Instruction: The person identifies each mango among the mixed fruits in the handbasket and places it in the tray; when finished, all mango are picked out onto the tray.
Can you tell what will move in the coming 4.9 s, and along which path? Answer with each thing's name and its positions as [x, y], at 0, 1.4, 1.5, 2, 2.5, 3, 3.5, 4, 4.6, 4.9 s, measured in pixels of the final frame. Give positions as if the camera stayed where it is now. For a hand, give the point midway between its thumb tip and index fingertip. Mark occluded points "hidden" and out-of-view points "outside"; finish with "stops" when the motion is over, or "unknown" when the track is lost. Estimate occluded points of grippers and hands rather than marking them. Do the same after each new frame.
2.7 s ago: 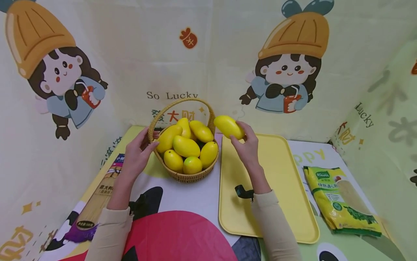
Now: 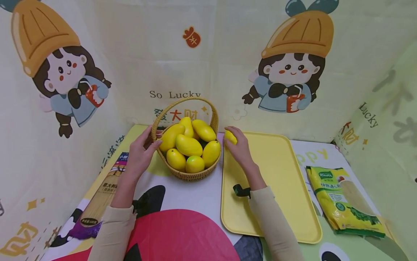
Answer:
yellow mango: [189, 146] [186, 141] [187, 139] [201, 130] [222, 127] [243, 131] [255, 138] [254, 144] [247, 139] [246, 138]
left hand: [157, 132] [157, 132] [157, 132] [157, 132] [157, 130] [156, 125] [158, 120] stops
right hand: [225, 134] [187, 141] [188, 139] [201, 131] [224, 128] [244, 131] [258, 138] [260, 142] [251, 140] [250, 139]

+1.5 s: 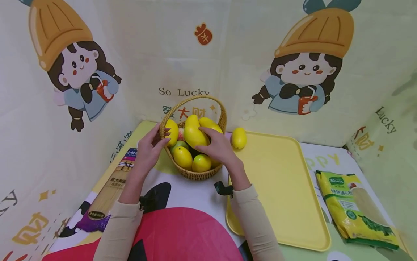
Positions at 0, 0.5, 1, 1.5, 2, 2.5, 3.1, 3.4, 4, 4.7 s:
yellow mango: [195, 138] [210, 129] [231, 127] [252, 131] [264, 139] [263, 145] [256, 140] stops
left hand: [166, 130] [166, 130] [166, 128] [164, 123] [167, 117] stops
right hand: [196, 138] [210, 130] [232, 128] [253, 132] [266, 139] [269, 144] [259, 141] [258, 140] [251, 134] [223, 139]

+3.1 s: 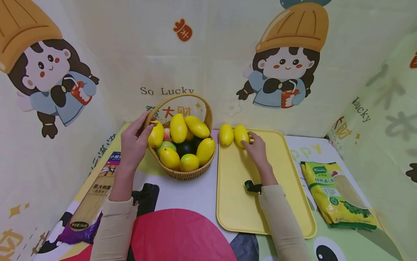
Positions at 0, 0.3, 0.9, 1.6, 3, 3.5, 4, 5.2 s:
yellow mango: [205, 150] [205, 150] [205, 150] [205, 151] [208, 147] [216, 142] [226, 140] [264, 132]
right hand: [246, 137] [244, 136] [237, 131] [209, 138] [209, 141] [220, 137] [233, 136] [268, 132]

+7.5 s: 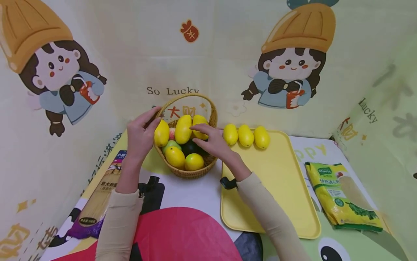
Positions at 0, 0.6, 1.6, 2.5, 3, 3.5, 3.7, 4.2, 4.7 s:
yellow mango: [162, 133] [161, 133] [163, 136] [178, 141] [205, 140] [238, 135] [253, 134] [278, 134] [279, 139]
right hand: [190, 134] [165, 134] [157, 137] [177, 144] [206, 144] [240, 139] [255, 137] [282, 136] [283, 140]

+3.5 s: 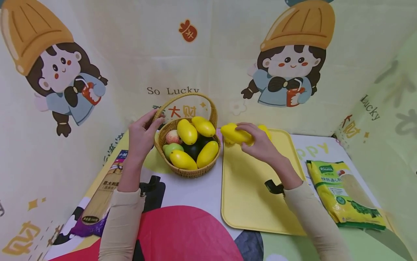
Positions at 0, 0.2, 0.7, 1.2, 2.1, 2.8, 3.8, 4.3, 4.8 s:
yellow mango: [237, 133] [252, 132] [277, 132] [279, 137] [275, 136] [278, 138] stops
right hand: [239, 138] [254, 135] [282, 134] [284, 138] [275, 134] [228, 131] [197, 127] [200, 125] [212, 128]

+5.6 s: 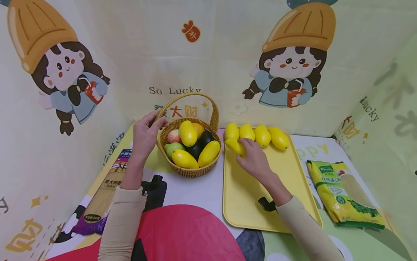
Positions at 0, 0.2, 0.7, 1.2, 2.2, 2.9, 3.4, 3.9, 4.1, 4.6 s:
yellow mango: [236, 147] [236, 153] [234, 155] [233, 154] hidden [235, 156] stops
yellow mango with green tip: [209, 154] [209, 154] [209, 154] [209, 154] [209, 154] [202, 157] [207, 154] [223, 146] [234, 144] [256, 152]
right hand: [238, 149] [240, 155] [233, 160] [233, 158] [208, 148] [198, 156] [204, 151] [222, 142] [232, 139] [255, 147]

